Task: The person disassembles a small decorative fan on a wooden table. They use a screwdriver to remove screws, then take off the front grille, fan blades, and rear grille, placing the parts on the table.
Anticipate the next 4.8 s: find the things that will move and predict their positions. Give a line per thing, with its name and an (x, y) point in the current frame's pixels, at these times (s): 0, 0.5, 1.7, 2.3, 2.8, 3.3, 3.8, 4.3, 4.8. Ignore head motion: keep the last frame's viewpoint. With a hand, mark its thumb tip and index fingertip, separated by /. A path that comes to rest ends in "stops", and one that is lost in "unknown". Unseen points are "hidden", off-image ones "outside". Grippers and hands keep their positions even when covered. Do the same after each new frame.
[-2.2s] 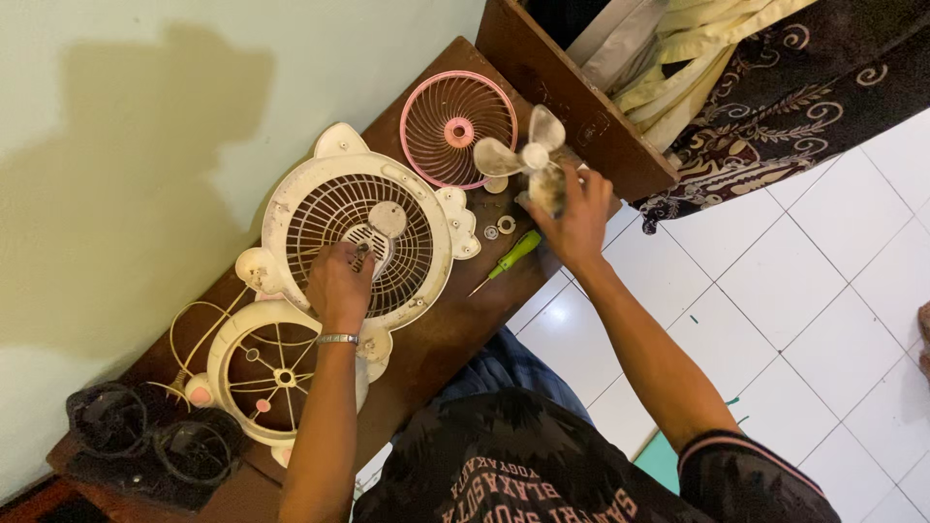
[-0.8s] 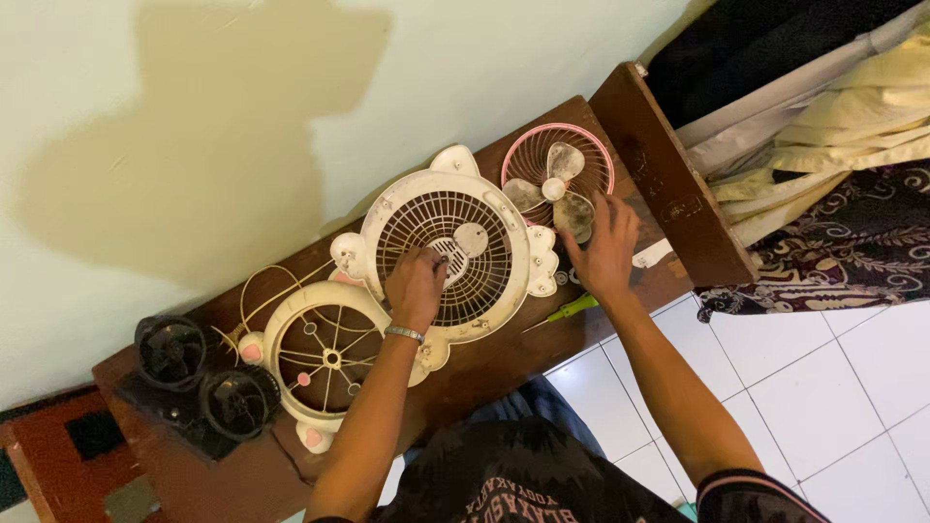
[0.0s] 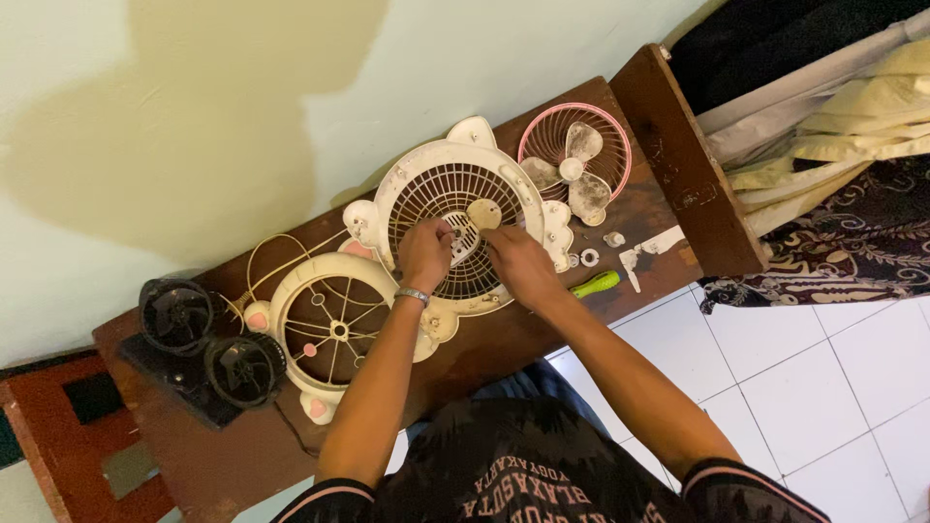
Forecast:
left hand: (450, 237)/(448, 235) (449, 236)/(451, 235) (438, 215)/(437, 213) (449, 189)/(446, 186) (493, 213)/(494, 211) (564, 243)/(564, 238) (526, 235)/(528, 230) (443, 245)/(445, 241) (431, 248)/(432, 241)
right hand: (491, 252)/(483, 233) (466, 247)/(463, 229) (469, 241)/(468, 227) (475, 213)/(473, 211) (532, 222)/(531, 213) (577, 251)/(578, 245) (606, 252)/(607, 250) (609, 243)/(604, 225) (560, 241)/(565, 243)

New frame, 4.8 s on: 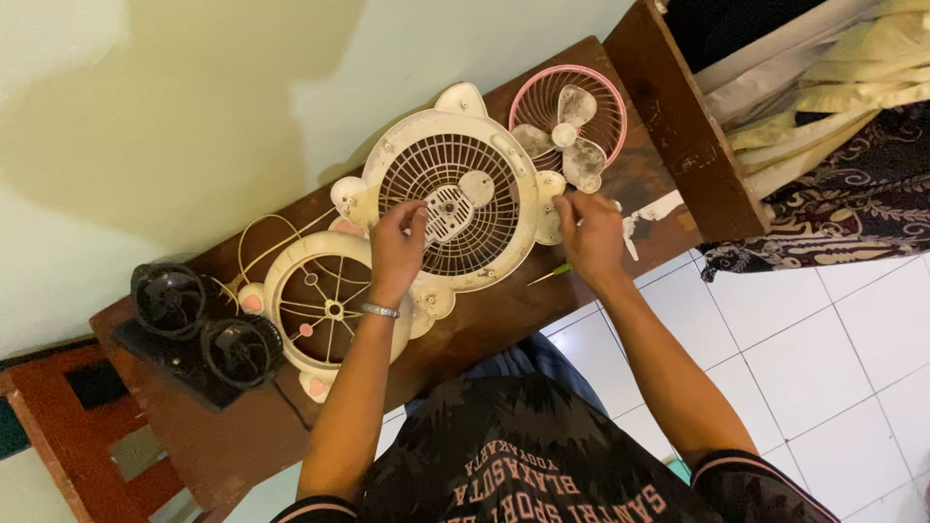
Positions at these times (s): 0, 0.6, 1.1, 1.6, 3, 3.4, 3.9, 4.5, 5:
left hand: (423, 211)/(424, 204) (450, 204)/(453, 199) (459, 208)/(453, 207) (461, 206)/(453, 205) (456, 215)/(447, 207) (461, 209)/(451, 208) (455, 210)/(448, 214) (451, 210)/(452, 212) (442, 193)/(442, 196)
right hand: (557, 201)/(562, 203) (461, 218)/(464, 203) (466, 214)/(468, 206) (466, 214)/(470, 209) (492, 201)/(482, 191) (478, 208)/(467, 198) (467, 208)/(461, 199) (467, 210)/(463, 204) (474, 204)/(467, 194)

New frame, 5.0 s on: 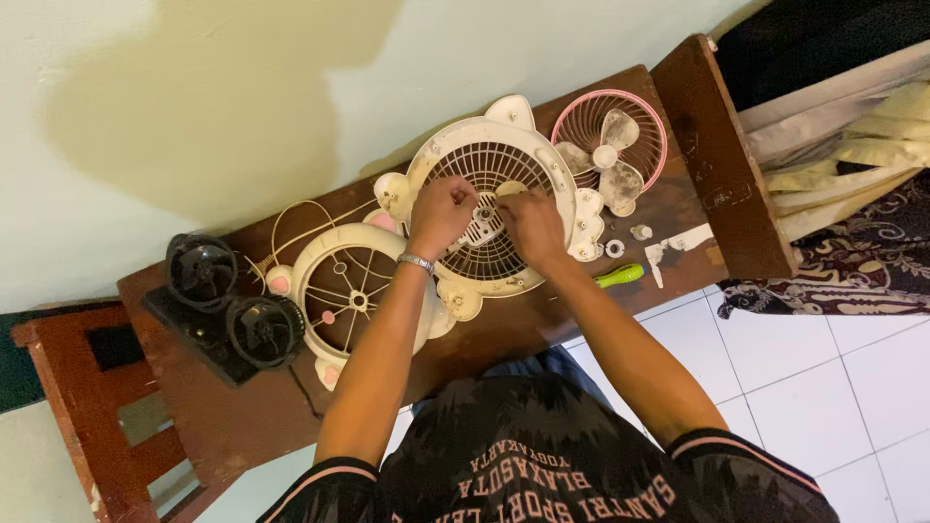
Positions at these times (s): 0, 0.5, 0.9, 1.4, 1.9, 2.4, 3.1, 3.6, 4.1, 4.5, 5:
left hand: (473, 199)/(473, 201) (483, 229)/(480, 228) (474, 251)/(475, 253) (427, 238)/(437, 241) (388, 259)/(392, 264) (367, 278)/(381, 283) (371, 284)/(374, 269) (396, 282)/(392, 270) (400, 279)/(399, 271) (373, 277)/(391, 284) (381, 279)/(402, 284)
right hand: (503, 212)/(497, 202) (563, 227)/(562, 219) (571, 238)/(569, 228) (595, 245)/(586, 256) (601, 255)/(589, 265) (600, 256)/(584, 266) (580, 248)/(576, 257) (559, 239)/(545, 262) (574, 228)/(577, 218) (579, 232)/(582, 224) (580, 244)/(579, 241)

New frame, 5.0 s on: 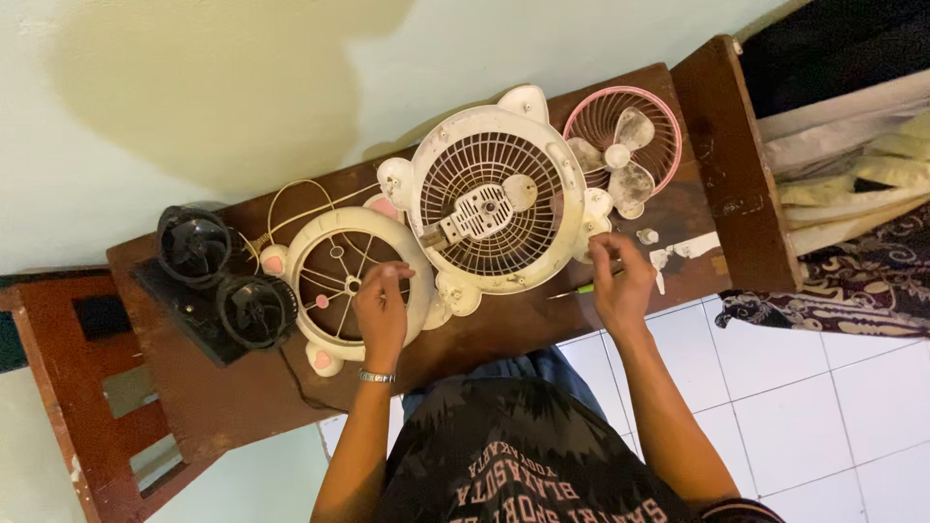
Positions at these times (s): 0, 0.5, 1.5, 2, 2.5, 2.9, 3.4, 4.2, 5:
black twin-head fan: hidden hidden (272, 275) (272, 275) (267, 292) (262, 292) (247, 299) (203, 322) (230, 314)
left hand: (389, 269)/(410, 275) (363, 287)/(394, 282) (289, 322)/(292, 308) (263, 328)/(236, 316) (271, 315)/(239, 302) (272, 314)/(261, 302) (268, 327)/(271, 309) (184, 364)/(183, 344) (238, 355)/(225, 343)
right hand: (598, 245)/(596, 241) (586, 252)/(584, 258) (493, 276)/(494, 274) (393, 289)/(400, 257) (320, 322)/(349, 250) (323, 305)/(350, 265) (319, 311)/(332, 281) (267, 257)/(247, 230) (324, 350)/(339, 327)

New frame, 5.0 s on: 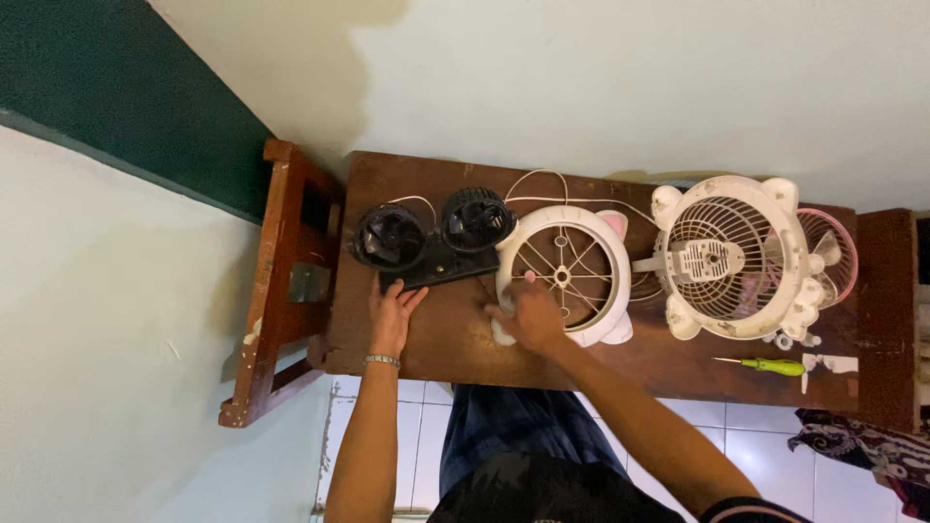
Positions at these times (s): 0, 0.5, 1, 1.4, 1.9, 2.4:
black twin-head fan: (433, 243) (414, 232) (444, 227) (431, 203) (438, 208) (438, 208)
left hand: (401, 281)/(381, 267) (380, 269)/(373, 246) (396, 253)/(371, 238) (391, 233)/(365, 222) (400, 239)/(369, 229) (425, 267)/(393, 250)
right hand: (491, 308)/(508, 295) (539, 245)/(538, 248) (573, 204)/(574, 199) (592, 272)/(593, 261) (613, 319)/(613, 311) (656, 365)/(659, 358)

